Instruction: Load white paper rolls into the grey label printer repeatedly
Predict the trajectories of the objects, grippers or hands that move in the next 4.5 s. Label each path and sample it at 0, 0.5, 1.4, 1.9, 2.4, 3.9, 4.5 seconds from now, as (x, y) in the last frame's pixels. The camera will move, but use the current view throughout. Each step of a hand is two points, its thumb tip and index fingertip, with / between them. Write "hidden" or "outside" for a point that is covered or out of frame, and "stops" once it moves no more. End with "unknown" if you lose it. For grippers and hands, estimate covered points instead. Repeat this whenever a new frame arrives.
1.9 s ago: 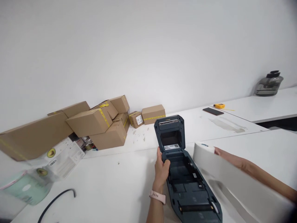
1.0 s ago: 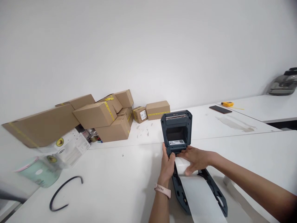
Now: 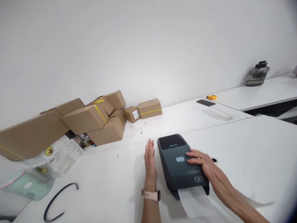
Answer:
grey label printer: (181, 165) (181, 167) (181, 167) (181, 167) (181, 166) (180, 162) (175, 152)
left hand: (151, 147)/(150, 140) (171, 171)/(157, 165) (171, 192)/(163, 182) (192, 196)/(198, 216) (170, 194)/(172, 189) (158, 166)/(153, 153) (165, 150)/(157, 142)
right hand: (202, 164)/(188, 161) (199, 173)/(196, 160) unknown

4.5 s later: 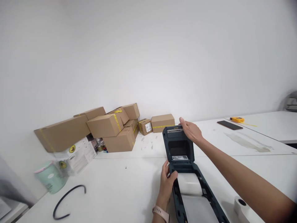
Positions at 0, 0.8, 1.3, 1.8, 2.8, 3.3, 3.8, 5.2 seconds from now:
grey label printer: (188, 177) (189, 178) (188, 178) (190, 180) (191, 186) (193, 187) (191, 187) (197, 183)
large white paper roll: (189, 184) (188, 182) (191, 185) (234, 165) (210, 165) stops
small white paper roll: (241, 206) (241, 206) (241, 206) (241, 206) (205, 189) (189, 182) (189, 189) (195, 188)
left hand: (176, 171)/(169, 160) (174, 171)/(167, 162) (174, 171)/(166, 162) (175, 169)/(166, 162) (174, 169)/(167, 161) (176, 170)/(169, 162) (174, 178)/(170, 167) unknown
right hand: (180, 118)/(179, 127) (183, 175)/(179, 167) (193, 196)/(182, 181) (236, 167)/(216, 153) unknown

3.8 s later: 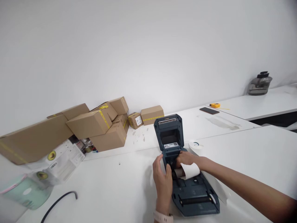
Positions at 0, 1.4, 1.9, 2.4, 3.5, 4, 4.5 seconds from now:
grey label printer: (183, 170) (189, 166) (191, 171) (188, 177) (191, 178) (191, 178) (186, 176)
small white paper roll: (181, 172) (188, 171) hidden hidden hidden hidden hidden
right hand: (181, 168)/(182, 169) (175, 110)/(168, 116) (206, 183)/(197, 174) (212, 202)/(200, 191) (223, 207)/(207, 183) (219, 203)/(208, 184) (195, 191)/(188, 180)

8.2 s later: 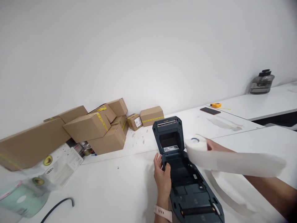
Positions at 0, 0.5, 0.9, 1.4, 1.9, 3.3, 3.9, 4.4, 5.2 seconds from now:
grey label printer: (184, 175) (182, 172) (184, 173) (185, 176) (190, 186) (190, 190) (192, 192) (190, 189) (190, 185)
large white paper roll: (197, 149) (180, 170) (179, 172) (181, 173) stops
left hand: (168, 163)/(158, 154) (165, 162)/(157, 155) (167, 163)/(164, 156) (171, 172)/(159, 165) outside/(161, 204) (188, 222)/(170, 205) outside outside/(168, 216) (178, 215)/(166, 193)
right hand: (197, 157)/(188, 143) (187, 183)/(171, 165) (177, 178)/(173, 168) (175, 114)/(168, 120) (211, 199)/(197, 190) (213, 205)/(203, 185) (220, 206)/(200, 192) (200, 202)/(192, 194) unknown

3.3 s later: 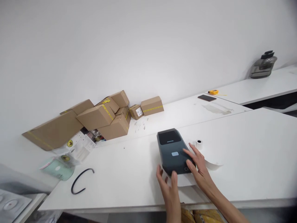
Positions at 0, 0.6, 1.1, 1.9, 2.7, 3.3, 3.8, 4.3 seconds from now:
grey label printer: (174, 154) (175, 153) (173, 152) (175, 151) (171, 145) (172, 145) (169, 143) (172, 145)
large white paper roll: (171, 145) (171, 145) (171, 145) (171, 145) (171, 145) (170, 144) (174, 143) (190, 122)
left hand: (171, 170)/(161, 165) (182, 177)/(184, 183) (159, 176)/(159, 169) (165, 167)/(159, 158) (161, 140)/(158, 137) (160, 141)/(155, 131) (160, 140)/(150, 133) (162, 140)/(152, 133)
right hand: (188, 159)/(184, 149) (191, 159)/(181, 154) (179, 158)/(175, 154) unknown

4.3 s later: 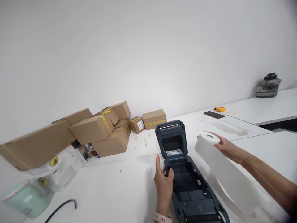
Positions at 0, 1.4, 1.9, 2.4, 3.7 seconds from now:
large white paper roll: (207, 146) (199, 153) stops
left hand: (172, 168)/(158, 156) (171, 169)/(162, 157) (174, 169)/(166, 158) (174, 169)/(170, 160) (196, 196)/(190, 188)

